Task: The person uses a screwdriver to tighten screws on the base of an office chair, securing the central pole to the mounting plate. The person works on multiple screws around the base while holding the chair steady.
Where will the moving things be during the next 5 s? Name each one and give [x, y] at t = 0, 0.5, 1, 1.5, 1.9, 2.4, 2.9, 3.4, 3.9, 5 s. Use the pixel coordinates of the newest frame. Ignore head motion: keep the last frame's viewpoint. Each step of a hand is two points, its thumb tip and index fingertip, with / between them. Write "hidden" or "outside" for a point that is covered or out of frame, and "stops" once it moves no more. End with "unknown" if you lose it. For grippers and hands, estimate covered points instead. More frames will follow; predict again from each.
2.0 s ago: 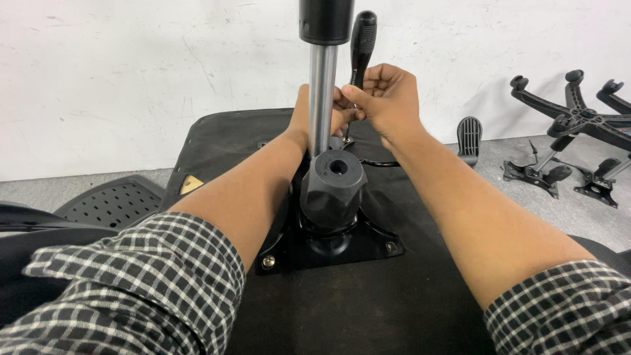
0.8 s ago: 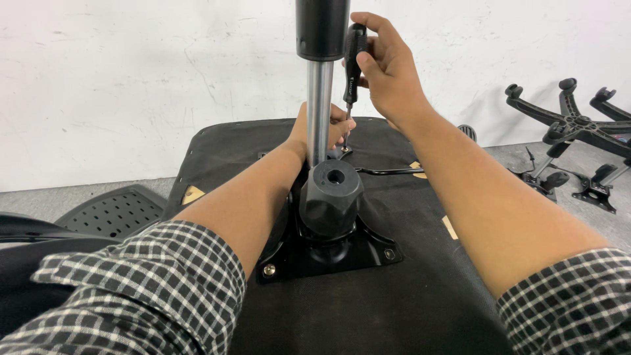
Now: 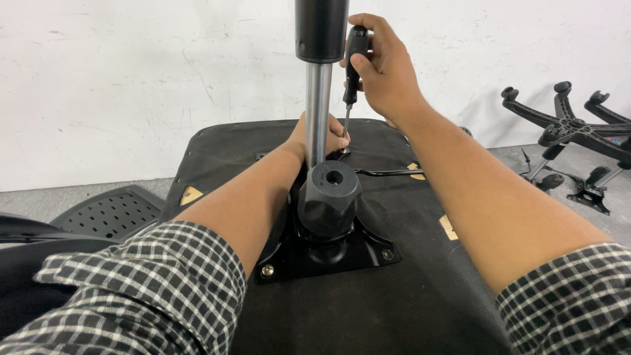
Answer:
left hand: [346, 142]/[344, 140] [347, 138]/[342, 141] [347, 139]/[339, 143] [348, 139]/[341, 144] [344, 141]/[344, 141] [336, 141]/[344, 144] [335, 142]/[345, 144] [337, 143]/[344, 143] [339, 143]/[345, 141] [329, 150]/[342, 149]

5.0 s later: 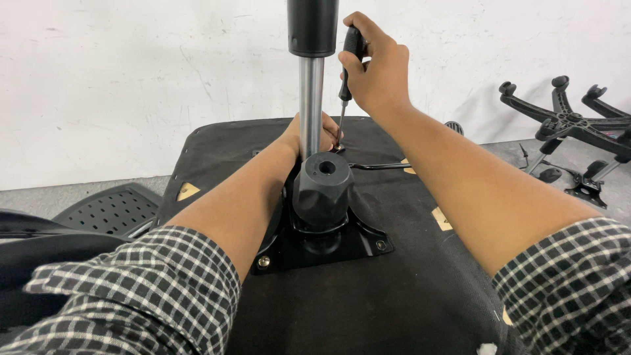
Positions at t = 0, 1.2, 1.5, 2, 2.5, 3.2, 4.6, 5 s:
black-handled screwdriver: [347, 79] [355, 130] [360, 155] [400, 137] [403, 153] [368, 149] [171, 208] [161, 229]
left hand: [325, 144]/[338, 143] [277, 141]/[276, 130] [283, 150]/[286, 149] [287, 163]/[290, 160] [289, 164]/[292, 163] [277, 165]/[286, 155] [142, 261]/[156, 254] [132, 320]/[158, 303]
right hand: [344, 54]/[347, 21] [378, 118]/[392, 109] [359, 153]/[368, 145] [429, 119]/[439, 132] [448, 132]/[453, 142] [401, 125]/[406, 133] [164, 220]/[160, 179] [166, 220]/[170, 187]

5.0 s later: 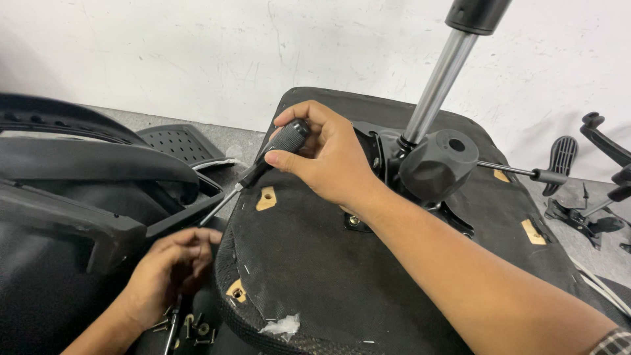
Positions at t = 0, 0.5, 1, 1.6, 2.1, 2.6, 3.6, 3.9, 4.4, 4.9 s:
black-handled screwdriver: [262, 166] [268, 169] [271, 171] [290, 136] [319, 104] [310, 119] [459, 88] [493, 112] [485, 116] [464, 117]
brass screw: hidden hidden hidden hidden [265, 125] [250, 139] [311, 118] [332, 117] stops
left hand: [195, 248]/[217, 240] [180, 332]/[203, 298] [173, 325]/[201, 300] [219, 202]/[223, 195] [272, 131]/[270, 118] [244, 140]/[252, 134] [315, 118]/[318, 115] [328, 121]/[331, 113] [336, 129]/[334, 119] [341, 135]/[336, 117]
right hand: [269, 158]/[277, 130] [280, 158]/[291, 135] [285, 161]/[296, 137] [294, 135]/[311, 110] [322, 101]/[343, 77] [314, 115]/[334, 89] [502, 65]/[512, 51] [540, 80]/[528, 93] [538, 95]/[517, 108] [496, 91]/[509, 85]

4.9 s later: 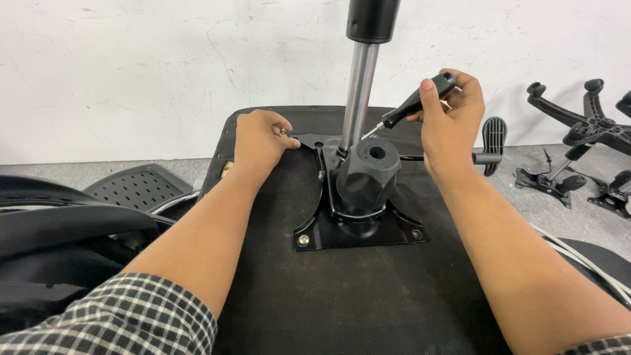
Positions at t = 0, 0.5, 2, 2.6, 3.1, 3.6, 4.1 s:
black-handled screwdriver: [404, 110] [410, 113] [412, 82] [399, 74] stops
right hand: [426, 82]/[440, 74] [433, 85]/[447, 75] [424, 53]/[442, 29] [404, 43]/[409, 20] [410, 39]/[410, 28] [398, 43]/[413, 47] [411, 66]/[403, 65]

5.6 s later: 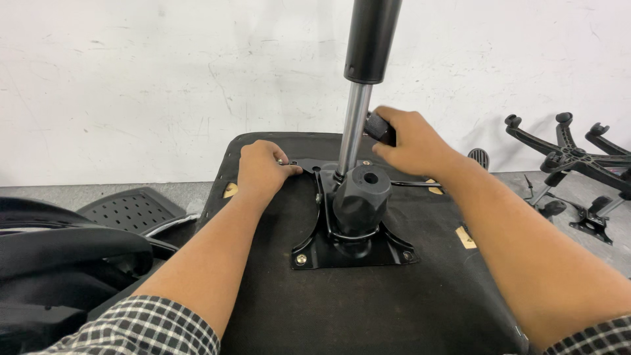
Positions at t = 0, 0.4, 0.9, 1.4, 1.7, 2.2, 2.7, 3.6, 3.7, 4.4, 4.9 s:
black-handled screwdriver: [383, 131] [406, 107] [401, 147] [436, 198] [435, 198] [436, 202] [438, 205] [438, 204] [438, 203] [411, 193] [411, 187]
right hand: [374, 147]/[373, 127] [384, 112]/[398, 114] [391, 170]/[391, 167] [384, 185]/[396, 191] [383, 193]/[397, 193] [386, 192]/[389, 187] [384, 190]/[394, 187] [389, 194]/[397, 192] [389, 195]/[396, 191] [392, 199]/[399, 190] [390, 191]/[401, 187]

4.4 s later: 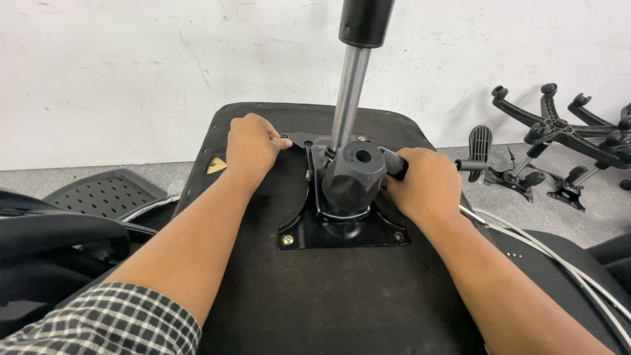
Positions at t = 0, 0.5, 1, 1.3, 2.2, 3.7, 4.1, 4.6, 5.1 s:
black-handled screwdriver: [406, 171] [406, 164] [421, 180] [421, 179] [407, 161] [410, 161] [408, 168] [412, 133] [405, 141]
left hand: [288, 144]/[277, 143] [289, 145]/[277, 143] [285, 143]/[275, 141] [283, 142]/[275, 139] [285, 141]/[291, 149] [306, 168]/[296, 173] [304, 168]/[298, 170] [315, 152]/[300, 171] [322, 146]/[305, 169]
right hand: [386, 177]/[394, 167] [384, 169]/[396, 164] [375, 172]/[385, 167] [374, 169]/[386, 166] [381, 157]/[396, 160] [384, 160]/[397, 153] [384, 171]/[386, 149] [390, 138]/[402, 144] [387, 155]/[406, 160]

